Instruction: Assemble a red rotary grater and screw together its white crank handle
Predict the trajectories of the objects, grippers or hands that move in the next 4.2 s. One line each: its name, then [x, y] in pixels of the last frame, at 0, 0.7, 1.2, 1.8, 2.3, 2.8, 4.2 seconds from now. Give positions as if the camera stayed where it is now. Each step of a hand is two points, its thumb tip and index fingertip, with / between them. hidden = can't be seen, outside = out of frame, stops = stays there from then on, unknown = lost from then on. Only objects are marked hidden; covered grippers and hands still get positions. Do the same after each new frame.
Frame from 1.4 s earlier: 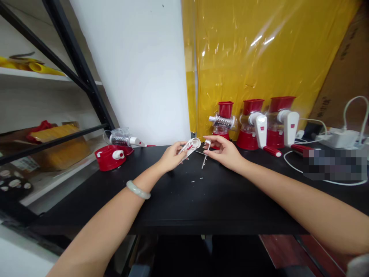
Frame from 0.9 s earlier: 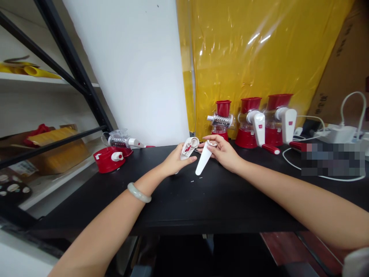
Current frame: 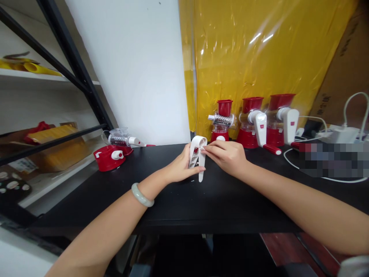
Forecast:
white crank cover plate: [202, 163] [198, 163] [197, 161] [199, 158] stops
left hand: [205, 170]/[198, 142] [206, 170]/[201, 144] [203, 166]/[201, 144] [202, 164]/[201, 145] stops
right hand: [206, 153]/[205, 149] [205, 154]/[205, 152] [204, 156]/[208, 146] [203, 159]/[210, 142] [205, 159]/[204, 134] [205, 157]/[205, 136] [208, 155]/[205, 154]

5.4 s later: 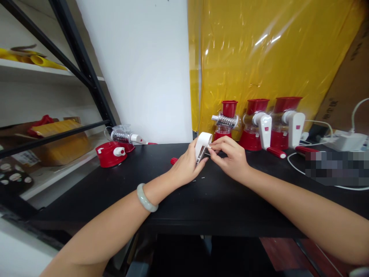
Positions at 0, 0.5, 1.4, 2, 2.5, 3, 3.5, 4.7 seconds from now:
white crank handle with red grip: [200, 147] [200, 146] [199, 146] [200, 147] [199, 146] [200, 147] [195, 155] [197, 157]
white crank cover plate: [202, 154] [202, 154] [201, 154] [203, 155] [203, 155] [203, 155] [194, 159] [197, 161]
left hand: [206, 161]/[199, 137] [205, 160]/[199, 137] [205, 160]/[198, 138] [206, 162]/[200, 139] [207, 162]/[200, 140] [207, 162]/[202, 141] [204, 160]/[204, 148] [203, 166]/[204, 155]
right hand: [212, 151]/[210, 152] [211, 151]/[211, 153] [213, 153]/[210, 150] [214, 157]/[209, 154] [214, 156]/[209, 152] [215, 154]/[209, 153] [210, 149]/[209, 134] [207, 154]/[203, 139]

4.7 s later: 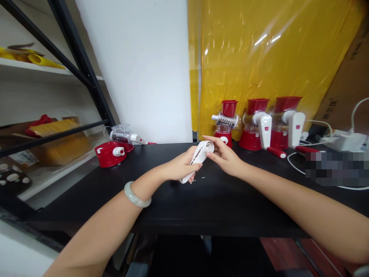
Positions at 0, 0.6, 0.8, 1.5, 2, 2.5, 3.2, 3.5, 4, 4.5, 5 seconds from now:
white crank handle with red grip: [197, 157] [198, 157] [199, 157] [200, 156] [199, 157] [202, 154] [204, 149] [204, 147] [203, 146] [202, 151] [199, 150]
white crank cover plate: [197, 161] [200, 161] [201, 161] [201, 160] [200, 160] [203, 157] [204, 151] [204, 150] [203, 148] [202, 153] [199, 153]
left hand: [203, 166]/[204, 155] [203, 168]/[206, 154] [203, 167]/[205, 154] [203, 166]/[205, 152] [205, 168]/[206, 155] [205, 165]/[207, 158] [198, 160]/[197, 156] [198, 160]/[198, 154] [194, 155]/[194, 155] [202, 157]/[198, 160] [198, 155]/[193, 157]
right hand: [207, 154]/[203, 138] [208, 153]/[202, 143] [208, 152]/[203, 143] [207, 157]/[205, 137] [207, 157]/[205, 142] [206, 155]/[205, 144] [208, 152]/[209, 141] [211, 147]/[211, 137] [213, 147]/[212, 135] [205, 157]/[204, 143] [205, 159]/[204, 137]

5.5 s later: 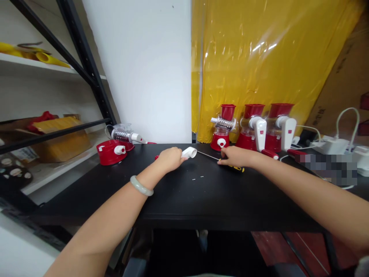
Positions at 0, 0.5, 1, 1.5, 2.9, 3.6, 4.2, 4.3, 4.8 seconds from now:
white crank handle with red grip: [187, 153] [187, 159] [180, 162] stops
white crank cover plate: [187, 155] [185, 157] [183, 160] [180, 164] stops
black and yellow screwdriver: [222, 161] [233, 149] [223, 150] [228, 150] [224, 156] stops
small silver screw: [202, 176] [202, 176] hidden hidden [187, 153] stops
left hand: [187, 158]/[180, 158] [194, 160]/[191, 155] [204, 177]/[202, 177] [189, 158]/[188, 155] [186, 154]/[185, 147] [186, 155]/[186, 148] [184, 155]/[187, 148] [185, 156]/[188, 148] [186, 158]/[184, 148]
right hand: [218, 163]/[223, 160] [237, 154]/[237, 152] [228, 156]/[226, 152] [232, 155]/[230, 151] [230, 160]/[227, 156] [230, 160]/[227, 156] [229, 161]/[226, 156] [229, 161]/[226, 156] [231, 158]/[228, 154]

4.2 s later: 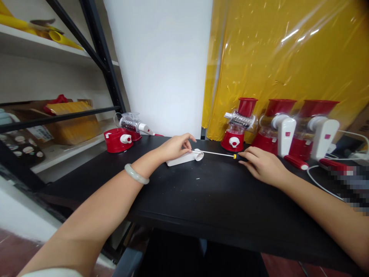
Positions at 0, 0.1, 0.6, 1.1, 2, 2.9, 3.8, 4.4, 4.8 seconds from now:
white crank handle with red grip: [184, 158] [184, 158] [184, 158] [182, 133] [183, 134] [184, 135] [183, 137] stops
black and yellow screwdriver: [235, 156] [235, 156] [238, 154] [245, 145] [237, 152] [236, 152] [236, 145] [232, 146] [235, 147]
small silver screw: [192, 151] [192, 151] [192, 148] [203, 127] [192, 134] [193, 135] [193, 135] hidden hidden
left hand: [190, 151]/[195, 143] [191, 152]/[195, 143] [192, 154]/[191, 142] [186, 138]/[182, 135] [188, 138]/[182, 136] stops
right hand: [242, 162]/[239, 156] [242, 162]/[239, 156] [245, 160]/[241, 154] [252, 153]/[250, 146] [245, 159]/[240, 152] [244, 160]/[239, 153] [258, 142]/[253, 140] [250, 151]/[249, 146] [257, 140]/[252, 153]

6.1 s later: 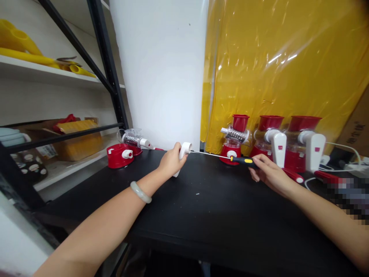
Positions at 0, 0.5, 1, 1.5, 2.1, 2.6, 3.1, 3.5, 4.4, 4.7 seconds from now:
right hand: [252, 159]/[254, 163] [250, 160]/[251, 172] [255, 155]/[254, 161] [253, 157]/[252, 164] [253, 159]/[253, 152] [253, 158]/[254, 152] [251, 161]/[253, 155] [250, 162]/[251, 157] [249, 162]/[253, 154] [250, 161]/[253, 165]

